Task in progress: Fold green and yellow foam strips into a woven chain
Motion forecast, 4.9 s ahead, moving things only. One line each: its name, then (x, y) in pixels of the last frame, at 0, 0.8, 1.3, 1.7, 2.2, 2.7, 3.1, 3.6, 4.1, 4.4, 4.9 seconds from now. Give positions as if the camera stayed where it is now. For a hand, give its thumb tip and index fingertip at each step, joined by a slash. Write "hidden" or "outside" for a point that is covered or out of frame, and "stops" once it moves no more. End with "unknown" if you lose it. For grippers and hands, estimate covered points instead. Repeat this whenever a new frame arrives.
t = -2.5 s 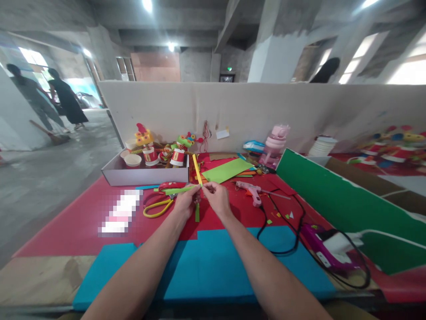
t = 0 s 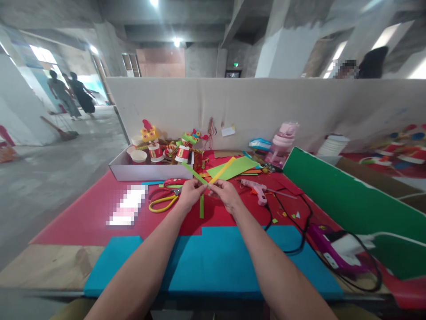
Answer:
left hand: (209, 185)/(202, 190) (207, 180)/(204, 185) (210, 185)/(205, 188) (209, 183)/(206, 188) (210, 183)/(208, 187) (209, 183)/(206, 187) (209, 184)/(206, 187) (209, 186)/(207, 188) (213, 186)/(211, 187) (210, 183)/(207, 187) (208, 183)/(206, 189)

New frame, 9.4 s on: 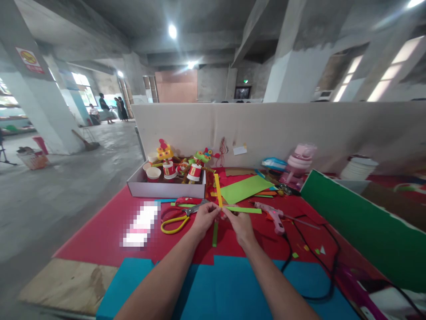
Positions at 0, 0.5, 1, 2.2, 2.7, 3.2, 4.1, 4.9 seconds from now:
right hand: (222, 207)/(224, 208) (222, 207)/(223, 208) (234, 200)/(235, 209) (223, 209)/(223, 208) stops

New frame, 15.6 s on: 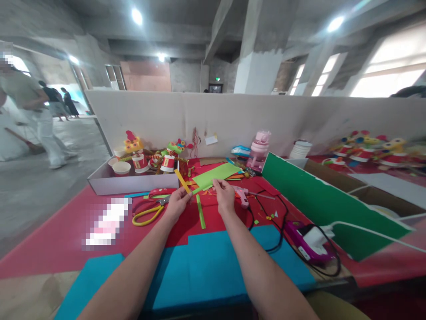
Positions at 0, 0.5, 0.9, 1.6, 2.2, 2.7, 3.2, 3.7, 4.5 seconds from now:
left hand: (196, 193)/(192, 196) (196, 192)/(194, 195) (196, 193)/(194, 192) (198, 194)/(194, 192) (198, 195)/(195, 193) (193, 191)/(188, 191) (193, 191)/(190, 196) (189, 189)/(187, 192) (176, 183)/(175, 186)
right hand: (214, 178)/(212, 183) (200, 185)/(203, 194) (196, 189)/(197, 196) (210, 181)/(210, 186) (215, 178)/(215, 183) (213, 179)/(211, 184) (193, 191)/(196, 195) (196, 190)/(199, 193) (197, 190)/(200, 193)

